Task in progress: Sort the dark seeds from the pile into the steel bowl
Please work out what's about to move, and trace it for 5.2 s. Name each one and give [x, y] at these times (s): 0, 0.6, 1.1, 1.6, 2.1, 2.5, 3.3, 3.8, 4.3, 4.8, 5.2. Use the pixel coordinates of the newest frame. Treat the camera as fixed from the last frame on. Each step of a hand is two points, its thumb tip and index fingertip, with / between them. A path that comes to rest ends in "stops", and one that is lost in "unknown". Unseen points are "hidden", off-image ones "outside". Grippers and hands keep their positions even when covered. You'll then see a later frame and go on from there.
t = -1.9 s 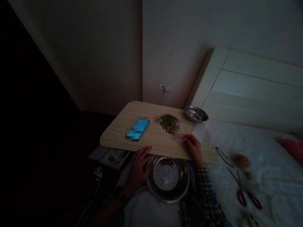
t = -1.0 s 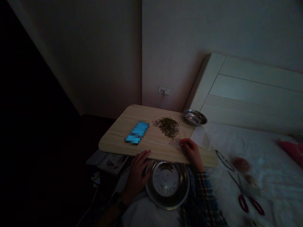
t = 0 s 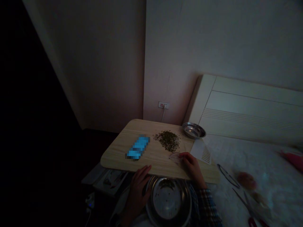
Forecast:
clear plastic scraper: [175, 158] [175, 160] [175, 159] [175, 159] [174, 159] [174, 158] [175, 162] [172, 161] [172, 162] [173, 165] [183, 155]
right hand: [184, 159]/[180, 157] [184, 159]/[180, 159] [184, 159]/[180, 158] [184, 159]/[180, 158] [184, 159]/[180, 159] [184, 159]/[180, 158] [183, 160]/[180, 161] [181, 161]/[178, 161] [181, 161]/[177, 162] [181, 161]/[178, 163] [190, 157]/[187, 152]

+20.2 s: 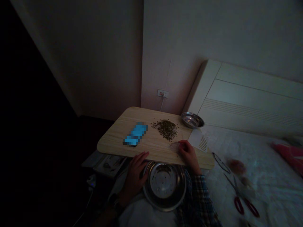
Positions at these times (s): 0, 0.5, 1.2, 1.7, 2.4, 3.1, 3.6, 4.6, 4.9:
clear plastic scraper: [175, 147] [188, 153] [179, 153] [180, 148] [175, 144] [175, 145] [175, 146] [171, 147] [170, 147]
right hand: [180, 148]/[179, 143] [191, 155]/[192, 151] [184, 156]/[184, 151] [182, 151]/[184, 146] [180, 146]/[180, 142] [179, 147]/[178, 143] [179, 148]/[179, 142] [176, 148]/[175, 147] [175, 149]/[174, 147]

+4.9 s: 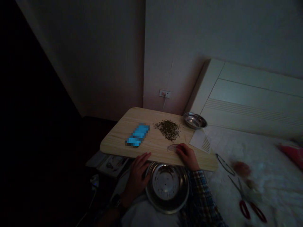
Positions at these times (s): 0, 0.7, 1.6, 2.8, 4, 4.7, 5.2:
clear plastic scraper: [173, 148] [172, 150] [171, 155] [182, 141] [179, 142] stops
right hand: [178, 150]/[177, 148] [177, 151]/[176, 150] [175, 155]/[175, 155] [186, 145]/[185, 143] [183, 145]/[181, 143] stops

